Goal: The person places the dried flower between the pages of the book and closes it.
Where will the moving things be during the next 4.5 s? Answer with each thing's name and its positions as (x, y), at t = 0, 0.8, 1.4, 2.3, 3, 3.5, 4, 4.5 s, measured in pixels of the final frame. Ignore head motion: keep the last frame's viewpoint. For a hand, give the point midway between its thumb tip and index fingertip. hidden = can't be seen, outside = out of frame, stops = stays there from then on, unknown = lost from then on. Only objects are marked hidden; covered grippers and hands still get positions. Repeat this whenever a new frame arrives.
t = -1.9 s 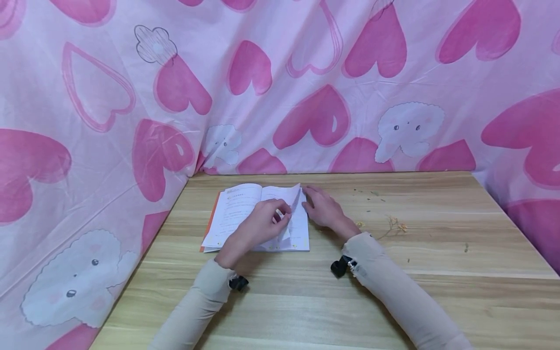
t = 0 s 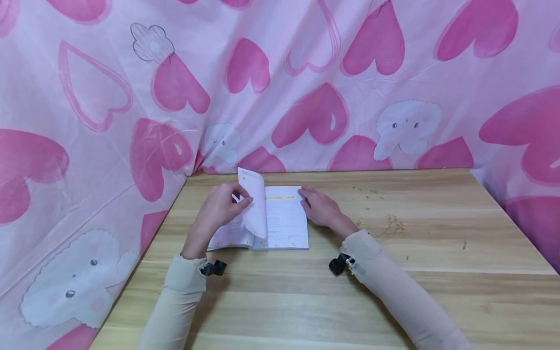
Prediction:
left hand: (249, 200) (226, 209) (241, 208) (258, 207) unknown

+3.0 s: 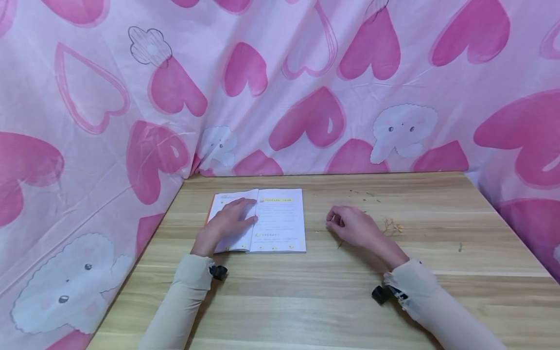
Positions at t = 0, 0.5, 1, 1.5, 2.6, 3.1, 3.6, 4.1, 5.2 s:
single-stem yellow dried flower: hidden (340, 234) (338, 228) (336, 226) (328, 225) (322, 218) (308, 213) (287, 207) (275, 209)
right hand: (329, 226) (344, 238) (344, 236) (350, 240) (352, 232) (344, 227) (328, 223) (305, 216) (289, 216)

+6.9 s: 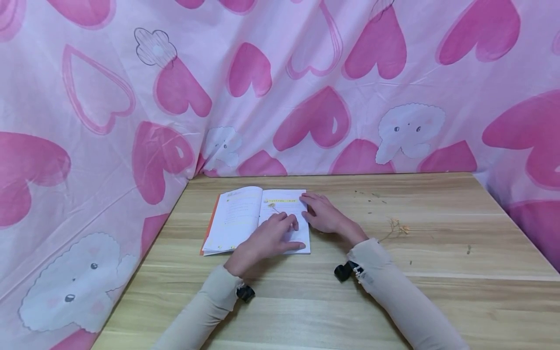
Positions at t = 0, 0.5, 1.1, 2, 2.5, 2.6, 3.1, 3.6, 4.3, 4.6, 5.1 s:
left hand: (301, 239) (307, 235) (290, 219) (267, 191) (243, 188) (239, 186) (229, 194) (225, 203) (240, 203) (264, 212) (264, 214)

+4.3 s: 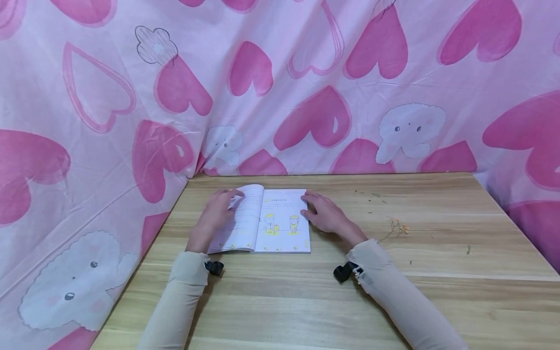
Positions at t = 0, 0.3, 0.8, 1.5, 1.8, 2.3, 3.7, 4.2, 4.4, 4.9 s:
branched orange dried flower sprig: (397, 229) (397, 229) (397, 229) (397, 229) (397, 229) hidden (355, 213) stops
left hand: (240, 202) (264, 211) stops
right hand: (302, 204) (302, 205) (303, 205) (311, 207) (328, 211) (362, 221) (366, 220) (375, 228) stops

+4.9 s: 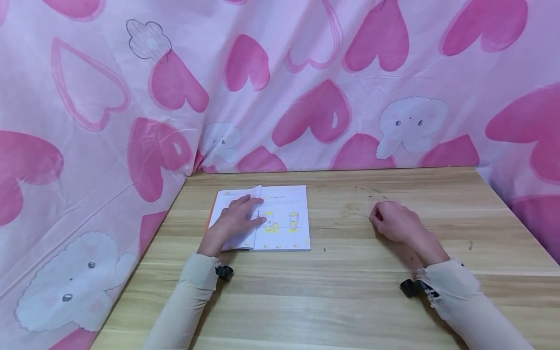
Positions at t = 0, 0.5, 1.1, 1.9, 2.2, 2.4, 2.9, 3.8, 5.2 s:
branched orange dried flower sprig: (354, 210) (351, 211) (338, 208) (300, 206) (289, 203) (284, 203) stops
right hand: (376, 221) (374, 221) (358, 219) (321, 221) (308, 217) (302, 216) (300, 214) (302, 203) unknown

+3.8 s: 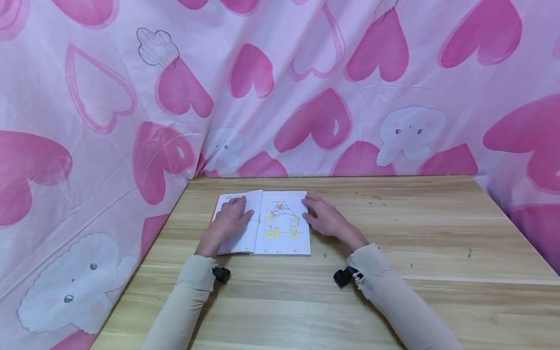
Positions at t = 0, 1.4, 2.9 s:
paperback book with orange cover: (259, 224) (264, 219) (280, 221)
left hand: (248, 204) (250, 192) (280, 203)

